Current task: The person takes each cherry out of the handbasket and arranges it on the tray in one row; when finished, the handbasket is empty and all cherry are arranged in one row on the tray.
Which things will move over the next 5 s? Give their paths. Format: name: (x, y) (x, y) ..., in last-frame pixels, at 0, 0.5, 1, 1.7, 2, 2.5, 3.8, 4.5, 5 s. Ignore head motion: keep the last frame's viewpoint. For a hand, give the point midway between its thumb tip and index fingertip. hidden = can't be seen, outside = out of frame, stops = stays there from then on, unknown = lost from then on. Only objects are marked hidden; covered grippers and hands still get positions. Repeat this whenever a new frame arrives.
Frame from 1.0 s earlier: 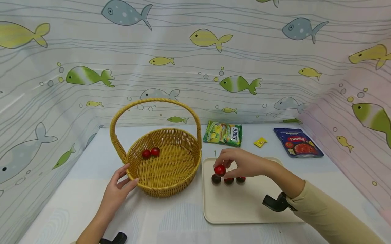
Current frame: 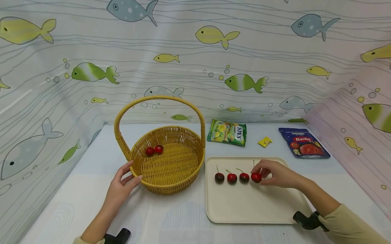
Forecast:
red cherry: (159, 149) (159, 149) (159, 149) (159, 149) (159, 149) (159, 149) (159, 149) (159, 149) (164, 159)
right hand: (253, 180) (252, 179) (253, 175) (232, 163) (221, 160) (199, 156) (155, 144) (154, 150) (159, 160)

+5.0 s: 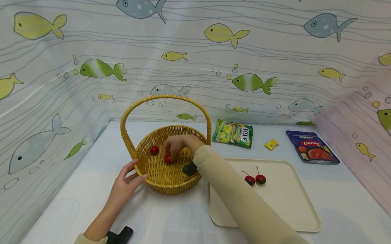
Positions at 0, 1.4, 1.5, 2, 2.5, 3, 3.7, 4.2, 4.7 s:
red cherry: (169, 159) (255, 171) (261, 173) (275, 180) stops
right hand: (164, 159) (249, 173) (255, 175) (269, 182) (268, 184) (267, 175) (228, 163) (202, 159) (179, 157)

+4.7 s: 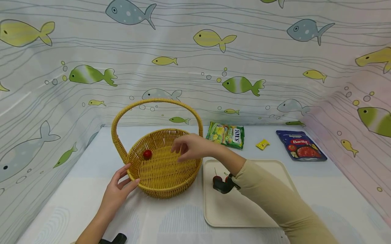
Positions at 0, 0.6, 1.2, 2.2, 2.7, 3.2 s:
red cherry: (147, 155) (147, 155) (147, 155) (150, 162) (152, 155) (202, 156)
right hand: (171, 158) (150, 153) (149, 152) (145, 164) (147, 157) (198, 160)

